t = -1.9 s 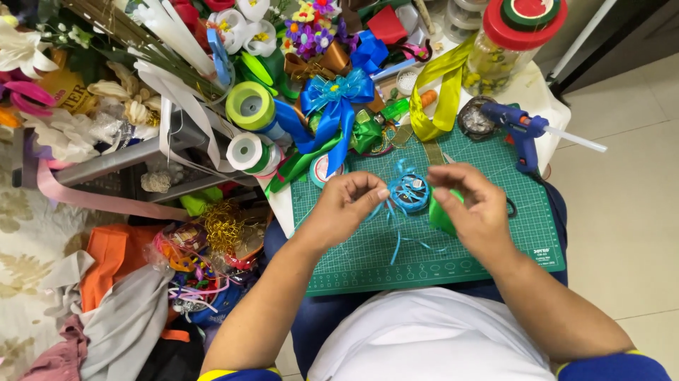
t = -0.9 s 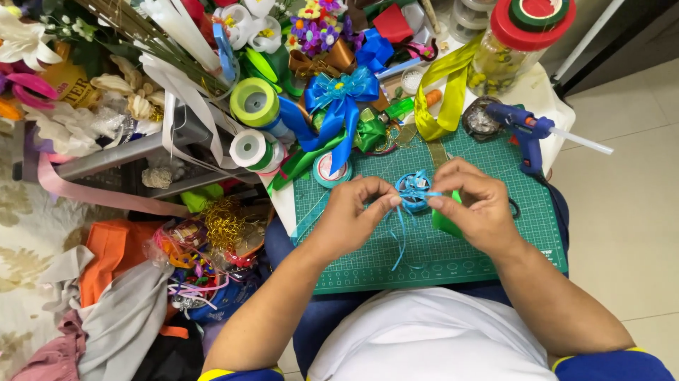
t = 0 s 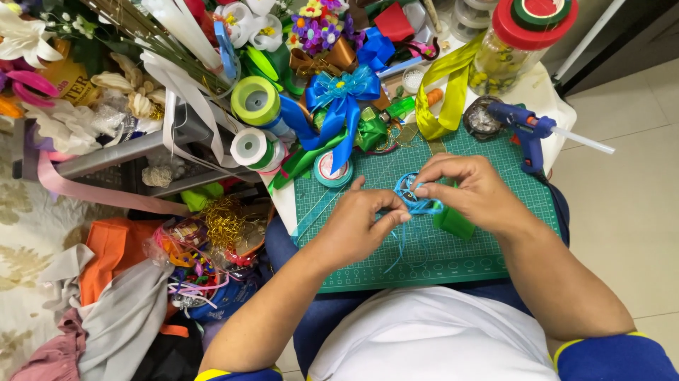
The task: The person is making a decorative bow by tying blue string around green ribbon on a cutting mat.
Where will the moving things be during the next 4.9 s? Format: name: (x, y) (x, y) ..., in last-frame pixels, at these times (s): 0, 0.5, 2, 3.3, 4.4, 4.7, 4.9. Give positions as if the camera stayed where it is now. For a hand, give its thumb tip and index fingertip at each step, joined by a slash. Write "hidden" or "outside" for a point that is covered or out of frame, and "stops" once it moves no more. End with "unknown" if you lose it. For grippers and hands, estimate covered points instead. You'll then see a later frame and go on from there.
thin light-blue ribbon bow: (415, 208) (409, 207) (394, 178) (402, 175) stops
left hand: (408, 215)/(408, 218) (401, 211)/(399, 218) (395, 181)/(393, 187) (404, 177)/(403, 185) (408, 178)/(409, 184) stops
right hand: (416, 192)/(411, 188) (433, 177)/(416, 177) (426, 207)/(429, 201) (412, 221)/(415, 212) (405, 213)/(402, 212) (408, 209)/(414, 202) (407, 208)/(409, 200)

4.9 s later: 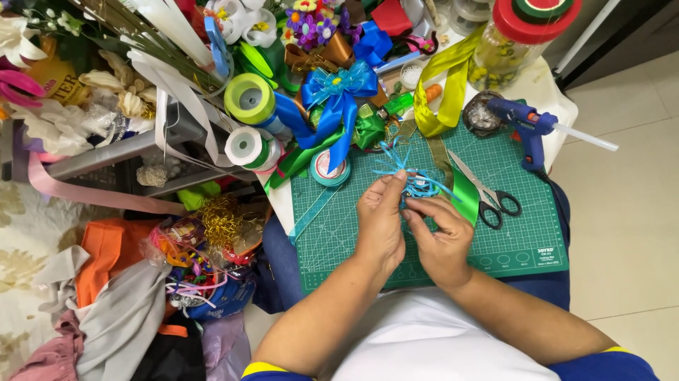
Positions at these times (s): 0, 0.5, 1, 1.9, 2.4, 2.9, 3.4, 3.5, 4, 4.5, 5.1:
thin light-blue ribbon bow: (404, 171) (408, 174) (381, 181) (376, 145) (389, 146) (397, 147) (392, 144) (392, 145) (399, 154) (385, 151) (419, 198)
black-handled scissors: (485, 193) (485, 193) (485, 193) (512, 214) (458, 221) (451, 219) (452, 221) (453, 221) (443, 216) (484, 209) (499, 200)
left hand: (404, 174)/(406, 181) (411, 176)/(414, 182) (385, 184)/(383, 189) (372, 152)/(356, 166) (388, 153)/(366, 168) (394, 155)/(374, 169) (389, 151)/(373, 165) (389, 153)/(373, 166) (396, 161)/(374, 174) (384, 157)/(365, 170) (413, 203)/(402, 210)
right hand: (406, 209)/(407, 201) (400, 205)/(398, 204) (424, 225)/(429, 223) (521, 235)/(532, 221) (472, 256)/(493, 233) (467, 251)/(487, 234) (467, 251)/(487, 239) (466, 253)/(488, 237) (460, 250)/(483, 228) (489, 231)/(504, 221) (452, 224)/(466, 187)

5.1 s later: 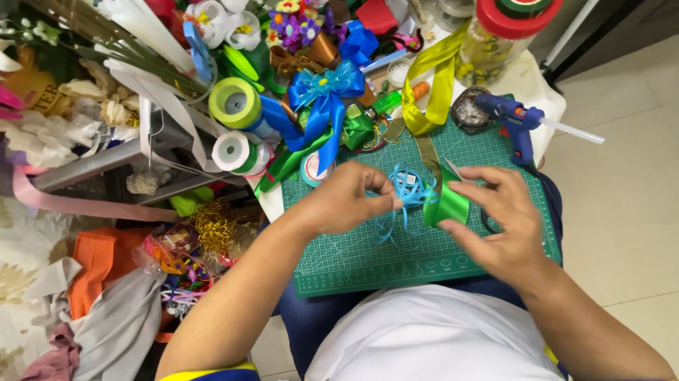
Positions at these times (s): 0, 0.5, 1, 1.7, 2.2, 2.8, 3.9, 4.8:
thin light-blue ribbon bow: (407, 198) (416, 228) (408, 233) (405, 229) (407, 227) (409, 221) (370, 224) (373, 196)
left hand: (402, 203)/(391, 210) (408, 227)/(397, 235) (406, 234)/(401, 237) (409, 225)/(405, 226) (413, 224)/(411, 223) (407, 221)/(405, 226) (359, 227)/(365, 237) (362, 202)/(372, 209)
right hand: (441, 222)/(453, 186) (409, 238)/(406, 221) (407, 237)/(404, 233) (411, 224)/(410, 223) (416, 217)/(414, 219) (415, 219)/(414, 219) (544, 9)/(544, 1) outside

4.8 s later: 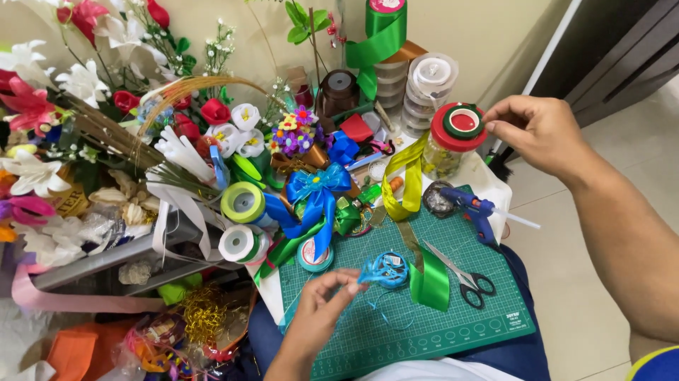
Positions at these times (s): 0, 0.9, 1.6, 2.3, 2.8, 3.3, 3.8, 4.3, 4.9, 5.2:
thin light-blue ribbon bow: (366, 277) (420, 257) (407, 266) (410, 273) (412, 274) (412, 275) (412, 277) (404, 270) (416, 273) (391, 255)
thin gold thread: hidden (454, 240) hidden hidden hidden hidden hidden hidden hidden (423, 308)
left hand: (357, 284)/(365, 289) (409, 267)/(415, 272) (395, 276)/(401, 278) (400, 283)/(402, 285) (401, 285)/(404, 287) (400, 287)/(403, 290) (403, 290)/(405, 293) (394, 283)/(396, 283) (405, 285)/(406, 286) (383, 265)/(385, 267)
right hand: (488, 126)/(485, 125) (472, 229)/(479, 236) (433, 293)/(430, 280) (414, 290)/(414, 285) (414, 290)/(414, 285) (412, 291)/(414, 287) (416, 292)/(415, 289) (433, 288)/(460, 253) (431, 302)/(421, 291) (489, 348)/(485, 345)

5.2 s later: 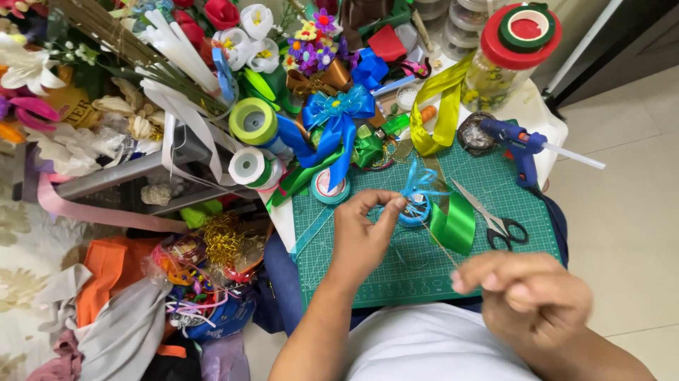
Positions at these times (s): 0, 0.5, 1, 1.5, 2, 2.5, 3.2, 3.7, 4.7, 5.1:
thin light-blue ribbon bow: (412, 188) (398, 183) (419, 200) (423, 202) (423, 203) (423, 206) (429, 208) (427, 199) (395, 187) (385, 184)
thin gold thread: (441, 247) (435, 261) hidden hidden hidden hidden hidden hidden (453, 258) (447, 259)
left hand: (401, 199)/(403, 202) (388, 192)/(394, 196) (409, 212)/(412, 213) (417, 213)/(421, 213) (415, 215)/(420, 216) (416, 215)/(421, 217) (415, 217)/(420, 218) (411, 215)/(415, 215) (385, 196)/(387, 200) (376, 195)/(382, 197)
right hand: (517, 294)/(512, 291) (492, 360)/(480, 343) (435, 221)/(429, 223) (435, 218)/(429, 214) (433, 218)/(427, 213) (428, 220)/(424, 217) (424, 227)/(438, 198) (425, 221)/(424, 210) (550, 319)/(542, 314) (523, 282)/(518, 283)

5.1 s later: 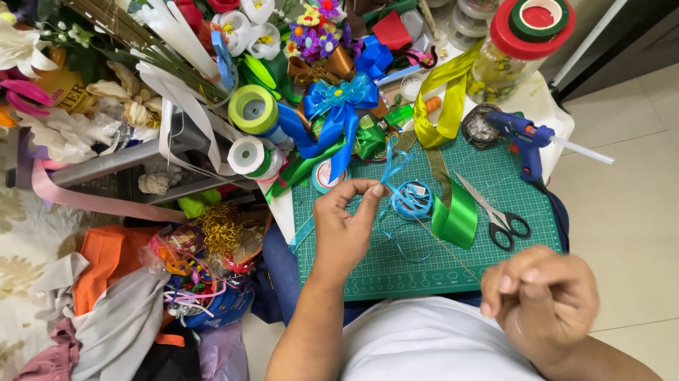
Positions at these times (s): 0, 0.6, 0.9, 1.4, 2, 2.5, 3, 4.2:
thin light-blue ribbon bow: (388, 177) (425, 201) (443, 223) (443, 261) (418, 200) hidden hidden (386, 195)
left hand: (379, 188)/(385, 190) (408, 206)/(411, 210) (422, 228)/(424, 231) (417, 257)/(417, 261) (398, 203)/(404, 207) (395, 221)/(398, 227) (399, 246)/(400, 251) (384, 201)/(390, 203)
right hand: (528, 278)/(523, 279) (422, 233)/(429, 193) (410, 246)/(413, 197) (421, 215)/(417, 227) (412, 244)/(409, 255) (407, 235)/(405, 247) (407, 231)/(406, 247) (543, 218)/(543, 226)

